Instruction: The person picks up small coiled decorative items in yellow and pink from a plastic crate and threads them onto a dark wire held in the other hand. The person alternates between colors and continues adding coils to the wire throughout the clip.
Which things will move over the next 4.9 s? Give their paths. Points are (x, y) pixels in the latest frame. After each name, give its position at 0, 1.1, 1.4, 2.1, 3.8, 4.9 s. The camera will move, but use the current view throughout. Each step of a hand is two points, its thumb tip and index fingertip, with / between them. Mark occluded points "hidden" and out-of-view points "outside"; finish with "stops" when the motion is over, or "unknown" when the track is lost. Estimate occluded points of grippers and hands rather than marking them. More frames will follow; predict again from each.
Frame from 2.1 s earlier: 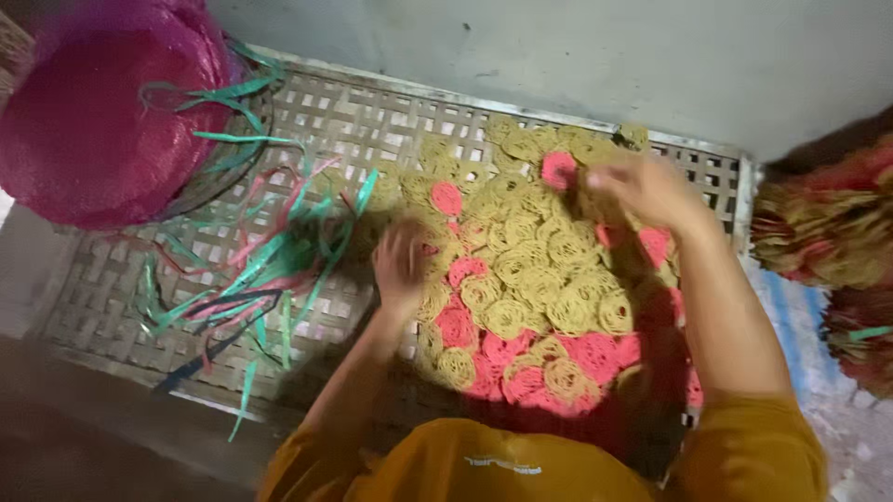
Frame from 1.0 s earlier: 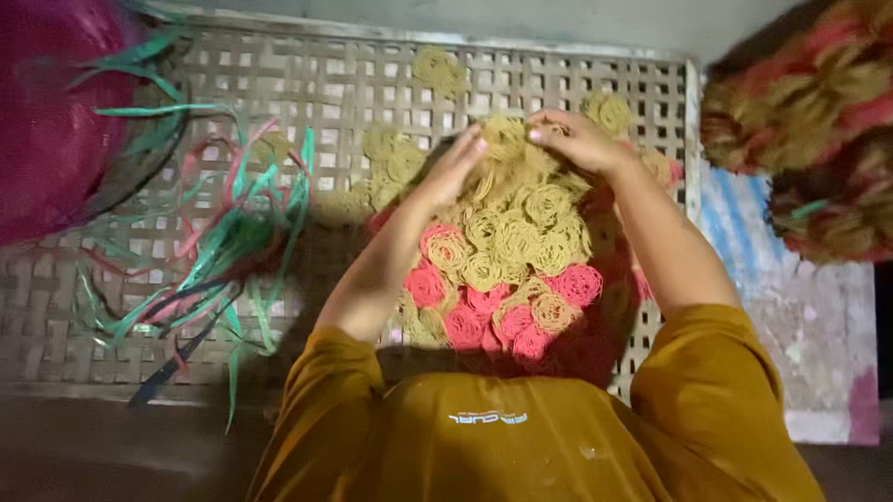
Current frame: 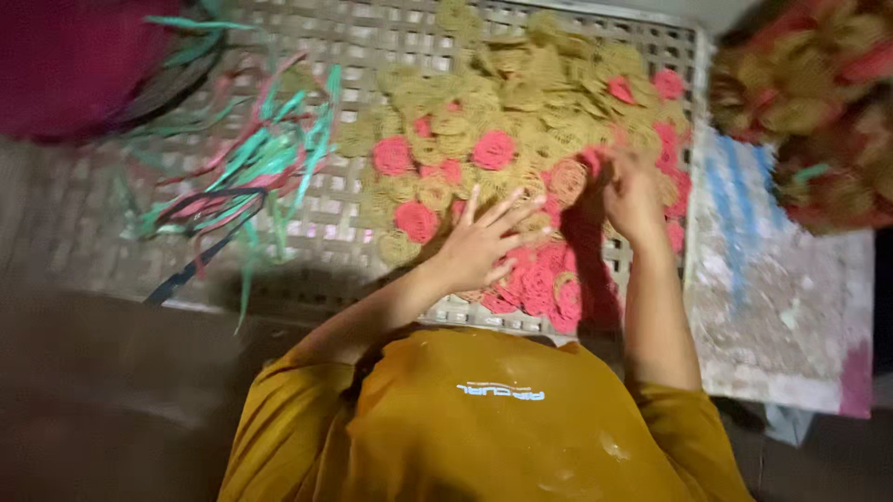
dark plastic string: (202, 259) (202, 259) (220, 200) (300, 42) (648, 289) hidden
left hand: (519, 255)/(548, 226) (202, 121)/(203, 100) (224, 192)/(216, 173) outside (717, 308)/(708, 297) (333, 114)/(314, 81)
right hand: (580, 177)/(581, 130) (607, 246)/(603, 234) (578, 234)/(572, 224) (531, 223)/(523, 212) (726, 304)/(741, 308) outside

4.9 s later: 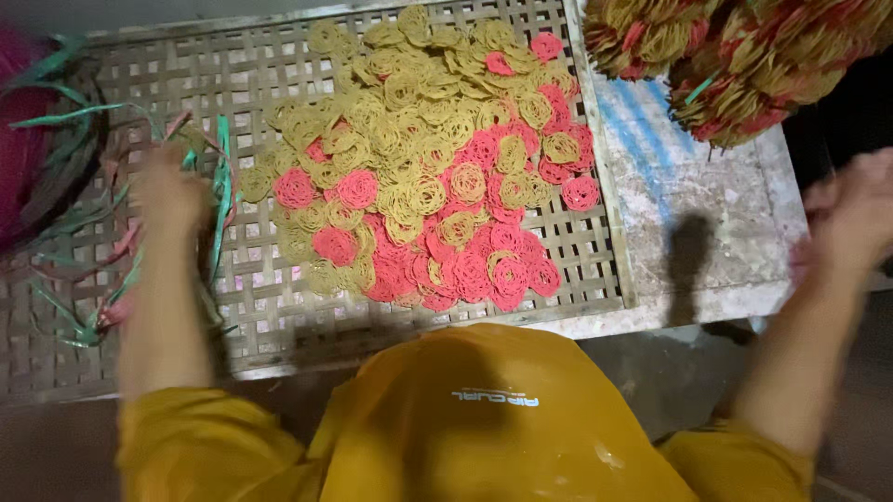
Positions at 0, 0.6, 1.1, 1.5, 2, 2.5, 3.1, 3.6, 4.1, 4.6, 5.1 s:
dark plastic string: hidden (643, 241) (632, 245) (634, 248) (630, 228) (617, 233) (614, 230) (613, 230) (611, 227) (621, 221) (625, 222)
yellow coil: hidden (433, 179) (498, 218) (534, 239) (579, 259) hidden hidden hidden hidden hidden hidden
yellow coil: (467, 183) (467, 183) (467, 183) (467, 183) (467, 183) (491, 207) (520, 236) (529, 238) (567, 250) hidden hidden
left hand: (198, 159)/(168, 132) (429, 186)/(441, 171) (478, 223)/(490, 202) (511, 251)/(534, 237) (541, 260)/(566, 246) (475, 201)/(482, 175) (511, 234)/(521, 216) (524, 243)/(534, 227) (547, 236)/(567, 228) (555, 236)/(570, 221) (530, 158)/(526, 134)
right hand: (801, 162)/(811, 165) (531, 246)/(527, 243) (521, 235)/(522, 228) (537, 253)/(544, 238) (585, 274)/(589, 252) (560, 250)/(559, 245) (543, 249)/(546, 247) (545, 251)/(547, 246) (582, 257)/(582, 250) (585, 240)/(585, 235) (577, 235)/(576, 229)

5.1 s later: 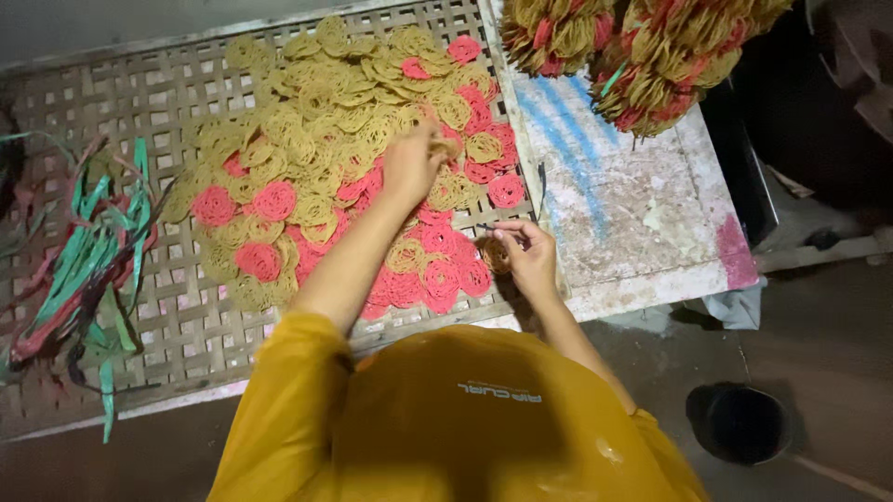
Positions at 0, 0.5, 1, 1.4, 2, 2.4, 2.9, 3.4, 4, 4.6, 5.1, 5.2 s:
yellow coil: (444, 146) (444, 211) (462, 248) (464, 252) (478, 225) hidden hidden hidden hidden hidden hidden hidden
yellow coil: hidden hidden hidden hidden hidden (221, 118) (424, 181) (471, 227) (495, 250) hidden hidden hidden
yellow coil: hidden hidden hidden hidden hidden hidden hidden (447, 190) (447, 190) (447, 190) (467, 202) (468, 200)
left hand: (446, 156)/(441, 133) (437, 211)/(438, 198) (460, 233)/(474, 223) (459, 234)/(478, 228) (455, 238)/(470, 225) (211, 119)/(203, 119) (407, 183)/(409, 172) (462, 237)/(476, 218) (488, 228)/(504, 222) (446, 191)/(441, 164) (459, 202)/(465, 190) (462, 204)/(469, 191)
right hand: (497, 229)/(496, 223) (490, 231)/(491, 227) (466, 255)/(472, 245) (467, 257)/(474, 248) (487, 227)/(495, 223) (487, 224)/(481, 211) (486, 232)/(486, 228) (478, 238)/(483, 240) (516, 246)/(515, 239) (517, 221)/(507, 230) (487, 238)/(483, 259) (485, 240)/(483, 261)

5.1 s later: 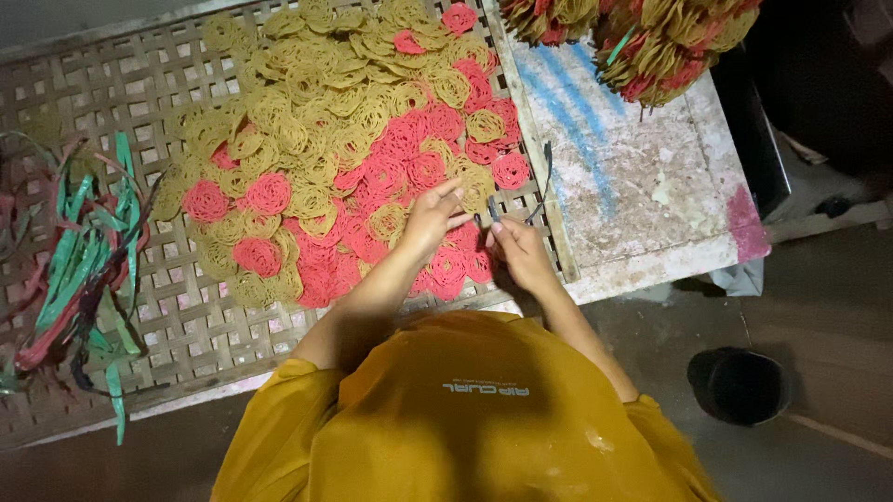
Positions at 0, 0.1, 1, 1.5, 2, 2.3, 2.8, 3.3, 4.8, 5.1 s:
yellow coil: (472, 187) (473, 185) (506, 232) hidden hidden hidden hidden hidden hidden hidden
yellow coil: (486, 127) (486, 127) (486, 127) (487, 129) (488, 131) (481, 167) (479, 191) (504, 235) hidden hidden
bunch of yellow coils: (498, 254) (499, 252) (506, 239) (498, 233) (494, 235) (498, 235) (493, 237) (504, 238) hidden hidden
left hand: (462, 186)/(468, 172) (466, 188)/(472, 173) (494, 221)/(509, 208) (483, 143)/(500, 108) (485, 134)/(495, 119) (477, 161)/(481, 145) (477, 198)/(481, 183) (497, 219)/(513, 213) (442, 197)/(450, 190) (450, 203)/(457, 196)
right hand: (493, 223)/(489, 244) (491, 224)/(490, 246) (531, 228)/(529, 207) (525, 202)/(510, 211) (503, 203)/(499, 196) (506, 200)/(506, 200) (490, 209)/(492, 212) (539, 220)/(542, 201) (473, 222)/(474, 218) (467, 225)/(471, 220)

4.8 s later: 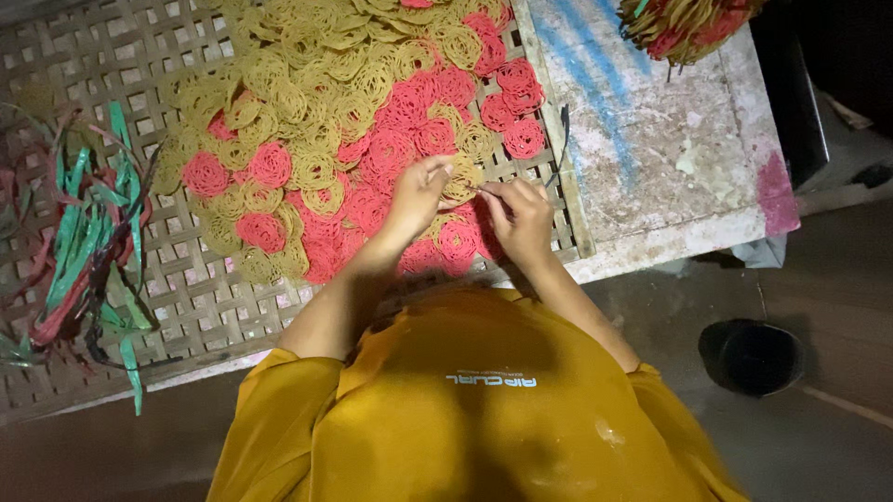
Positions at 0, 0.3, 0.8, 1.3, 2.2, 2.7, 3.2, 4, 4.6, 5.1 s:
yellow coil: (460, 181) (464, 185) (506, 194) hidden hidden hidden hidden hidden hidden hidden
yellow coil: hidden hidden hidden (476, 143) (469, 178) (471, 177) (484, 184) hidden hidden hidden
yellow coil: hidden hidden hidden hidden (475, 142) (475, 142) (475, 142) (479, 137) (483, 133) (481, 160)
left hand: (452, 165)/(461, 158) (460, 172)/(469, 164) (486, 191)/(503, 182) (476, 184)/(487, 164) (456, 180)/(470, 156) (463, 180)/(476, 158) (472, 191)/(494, 172) (464, 142)/(487, 114) (483, 134)/(489, 122) (473, 154)/(485, 140)
right hand: (485, 193)/(487, 188) (479, 196)/(483, 190) (533, 200)/(532, 175) (507, 190)/(501, 184) (496, 193)/(499, 194) (493, 191)/(496, 195) (497, 191)/(501, 191) (525, 174)/(519, 169) (511, 170)/(511, 173) (506, 175)/(506, 177)

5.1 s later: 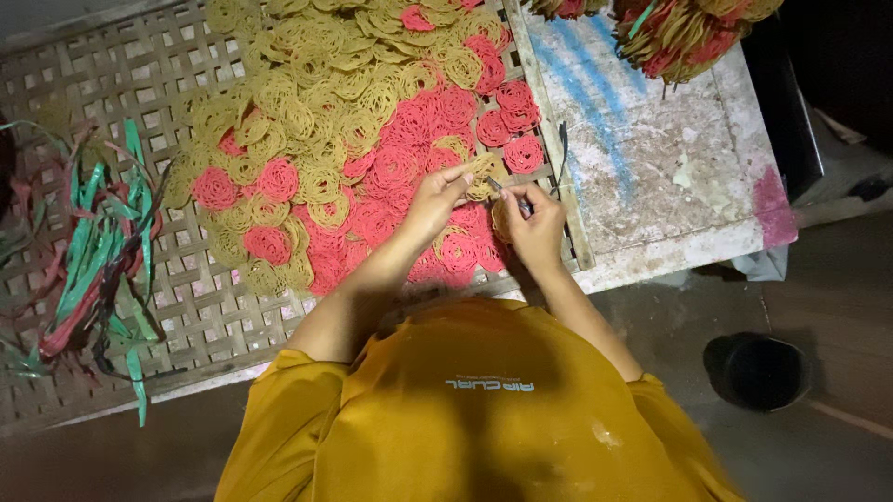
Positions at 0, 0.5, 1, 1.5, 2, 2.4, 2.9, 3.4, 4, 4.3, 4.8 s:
dark plastic string: (557, 181) (557, 179) (559, 177) (563, 209) (657, 177) (676, 127) (674, 128) (681, 128) stops
yellow coil: (483, 176) (499, 181) (516, 211) hidden hidden hidden hidden hidden hidden hidden hidden
bunch of yellow coils: (502, 219) (499, 217) (515, 218) (509, 219) (586, 204) (624, 164) (618, 168) (625, 169) (630, 164) stops
pink coil: (522, 155) (522, 155) (522, 155) (522, 155) (522, 155) (522, 155) (522, 155) (511, 141) (553, 178) (558, 176) (565, 185)
left hand: (475, 170)/(486, 156) (486, 187)/(506, 174) (503, 193)/(515, 179) (481, 199)/(489, 190) (557, 171)/(564, 162) (584, 163)/(585, 153) (542, 176)/(544, 169) (513, 136)/(513, 125) (541, 170)/(544, 162) (545, 172)/(554, 161) (555, 182)/(565, 170)
right hand: (507, 190)/(508, 192) (504, 189)/(506, 189) (562, 206)/(549, 185) (589, 183)/(588, 180) (736, 127)/(738, 126) (669, 139)/(688, 100) (573, 181)/(574, 181) (563, 168)/(566, 166) (570, 170)/(574, 170) (577, 171)/(576, 165) (582, 178)/(578, 165)

